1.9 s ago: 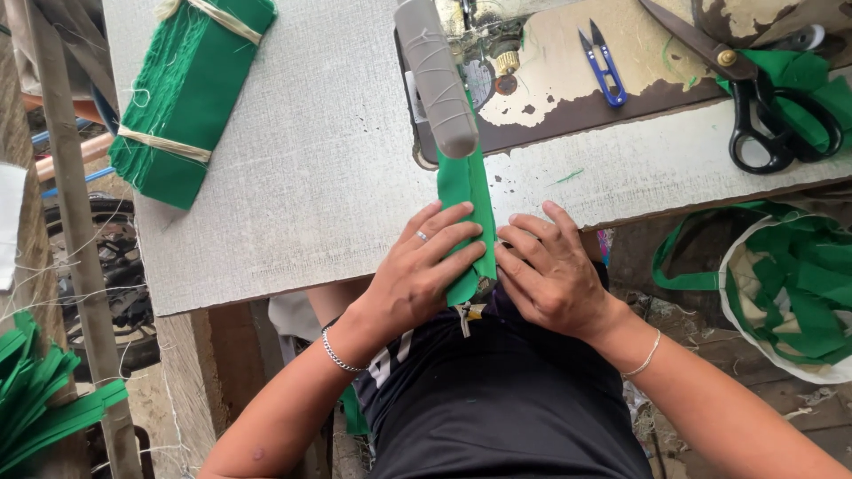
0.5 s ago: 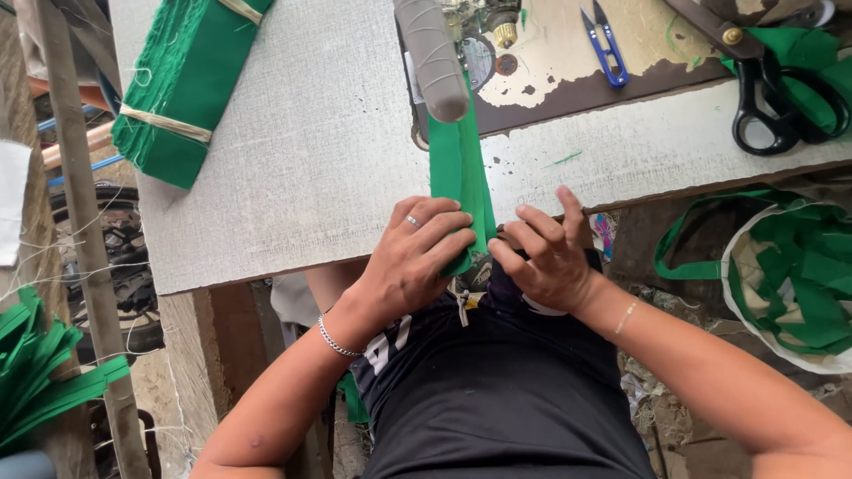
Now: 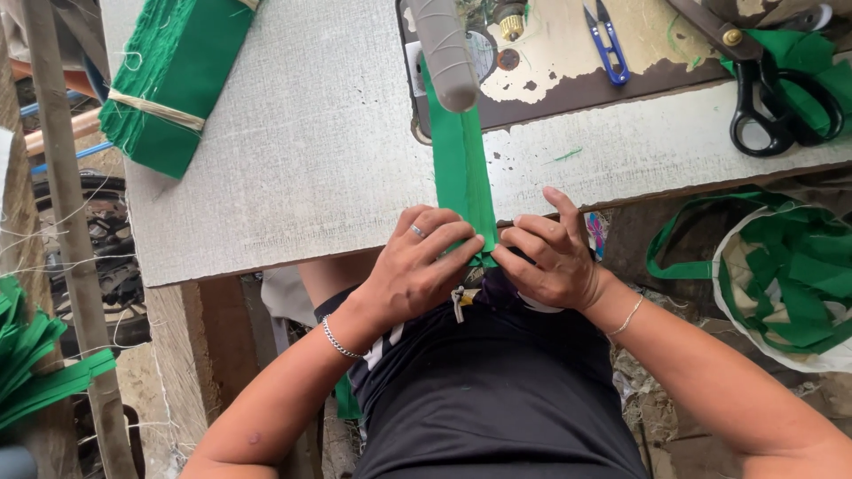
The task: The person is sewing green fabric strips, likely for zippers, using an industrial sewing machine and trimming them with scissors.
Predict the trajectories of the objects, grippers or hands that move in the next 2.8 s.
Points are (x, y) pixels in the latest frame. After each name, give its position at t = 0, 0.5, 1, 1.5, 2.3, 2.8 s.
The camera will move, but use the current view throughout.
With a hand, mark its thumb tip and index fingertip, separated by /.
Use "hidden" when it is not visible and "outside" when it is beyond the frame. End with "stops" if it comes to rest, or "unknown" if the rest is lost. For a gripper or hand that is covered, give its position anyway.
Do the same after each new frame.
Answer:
green fabric strip: (461, 166) (455, 144) (455, 162) (463, 162) (431, 34) (431, 7)
left hand: (471, 251)/(480, 244) (482, 271)/(482, 251) (461, 213)/(467, 177) (462, 196)/(469, 158) (458, 94)/(453, 60) (463, 110)/(467, 115)
right hand: (501, 248)/(494, 248) (506, 274)/(493, 261) (498, 277)/(489, 268) (505, 241)/(498, 239) (486, 105)/(494, 127) (488, 109)/(495, 122)

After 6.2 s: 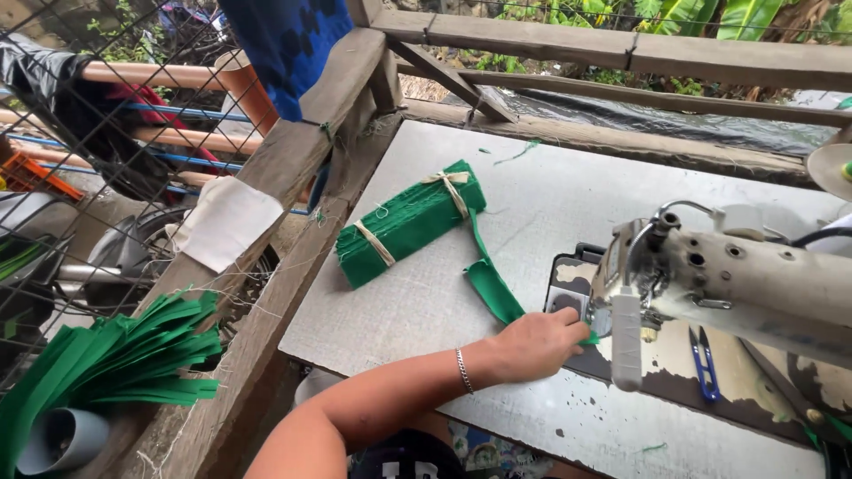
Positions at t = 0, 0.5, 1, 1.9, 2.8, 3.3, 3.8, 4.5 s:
green fabric strip: (495, 290) (453, 321) (438, 322) (468, 380) outside outside outside (544, 406)
blue thread snips: (703, 365) (703, 365) (615, 386) (679, 398) (679, 398) (679, 398) (666, 378) (529, 469)
left hand: (580, 351)/(578, 339) (520, 393)/(512, 395) (501, 380)/(515, 389) (542, 450)/(550, 437) outside outside (464, 458)/(448, 464) (493, 400)/(496, 410)

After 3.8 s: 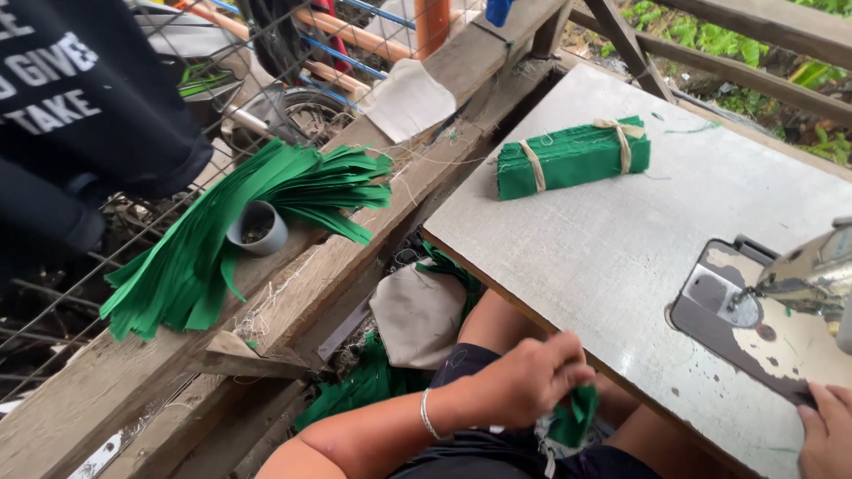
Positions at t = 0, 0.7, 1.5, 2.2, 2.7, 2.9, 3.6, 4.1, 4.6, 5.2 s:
green fabric strip: (574, 412) (679, 360) (654, 418) (628, 337) (622, 339) (622, 344) (677, 447) (614, 412) (639, 407) (658, 427)
blue thread snips: (799, 391) (717, 376) outside stops
left hand: (588, 372)/(566, 373) (629, 336)/(624, 347) (657, 410)/(646, 379) (584, 258)/(585, 242) (698, 422)/(720, 399) (699, 405)/(720, 402) (650, 423)/(704, 400) (607, 389)/(601, 383) (658, 398)/(704, 372) (675, 408)/(689, 406)
right hand: (803, 405)/(812, 382) (653, 378)/(662, 373) (659, 458)/(650, 390) (706, 428)/(691, 409) (702, 412)/(693, 415) (687, 429)/(688, 427) (709, 436)/(694, 442) (604, 427)/(650, 367) (608, 427)/(660, 386) (679, 426)/(681, 425)

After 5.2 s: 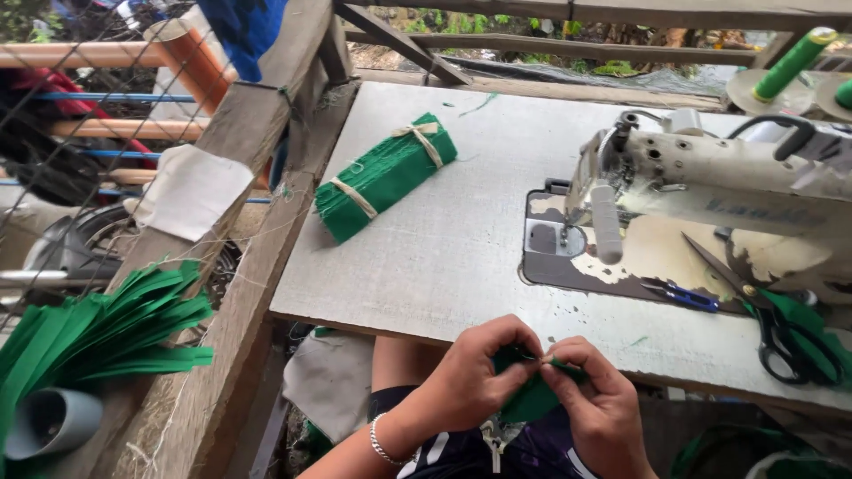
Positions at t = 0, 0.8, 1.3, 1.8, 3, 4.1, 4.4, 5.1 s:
green fabric strip: (530, 386) (545, 390) (539, 390) (548, 388) (570, 386) (550, 397) (559, 395) (553, 401)
left hand: (529, 365)/(536, 358) (541, 369)/(543, 357) (536, 374)/(530, 359) (548, 372)/(518, 365) (548, 367)/(562, 361) (541, 369)/(549, 367) (538, 372)/(548, 367) (532, 370)/(544, 382)
right hand: (548, 371)/(549, 370) (563, 365)/(556, 360) (551, 372)/(554, 366) (571, 364)/(573, 364) unknown

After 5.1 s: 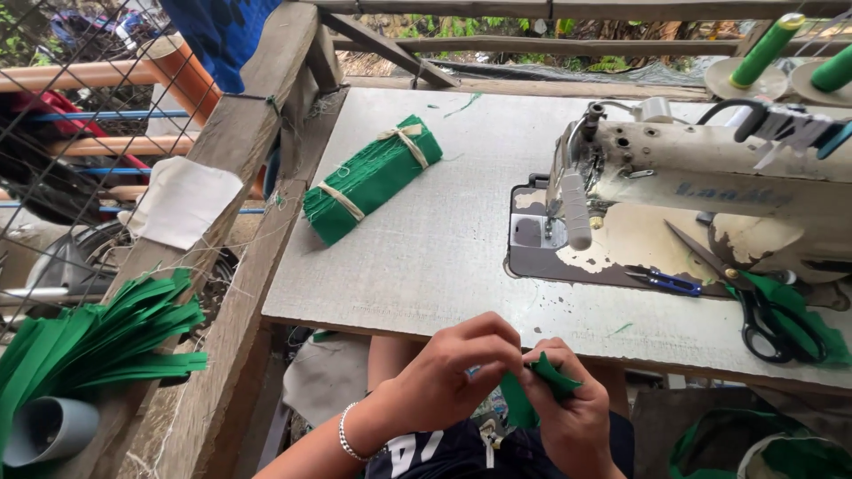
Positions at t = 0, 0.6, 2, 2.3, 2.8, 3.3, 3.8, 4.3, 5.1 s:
green fabric strip: (532, 389) (535, 386) (538, 384) (535, 384) (530, 387) (512, 380) (534, 374) (534, 367) (514, 368)
left hand: (507, 357)/(519, 369) (519, 355)/(522, 346) (523, 359)/(534, 346) (520, 360)/(519, 354) (519, 356)/(525, 357) (506, 356)/(506, 335) (523, 357)/(532, 356) (526, 348)/(537, 349) (519, 355)/(505, 338)
right hand: (525, 372)/(519, 367) (537, 370)/(535, 371) (540, 363)/(529, 362) (540, 360)/(533, 368) (532, 365)/(532, 379) (516, 375)/(514, 371) (535, 365)/(535, 367) (534, 359)/(537, 358) (530, 357)/(531, 366)

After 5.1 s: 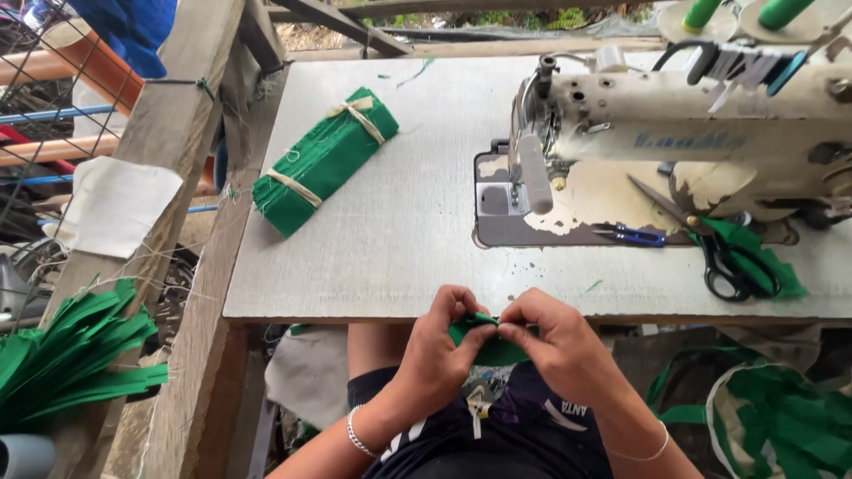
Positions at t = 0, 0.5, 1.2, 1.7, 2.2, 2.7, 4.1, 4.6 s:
green fabric strip: (487, 339) (458, 345) (379, 216) (392, 223) (393, 227) (411, 225) (416, 212) (417, 214)
left hand: (491, 326)/(475, 311) (459, 330)/(459, 327) (472, 242)/(459, 240) (489, 248)/(476, 240) (492, 245)/(478, 239) (506, 242)/(498, 231) (508, 218)/(503, 206) (510, 222)/(507, 219)
right hand: (503, 326)/(505, 335) (468, 329)/(469, 339) (507, 268)/(511, 236) (529, 218)/(512, 208) (533, 221)/(523, 223) (519, 245)/(519, 245) (517, 249)/(509, 229) (518, 254)/(510, 234)

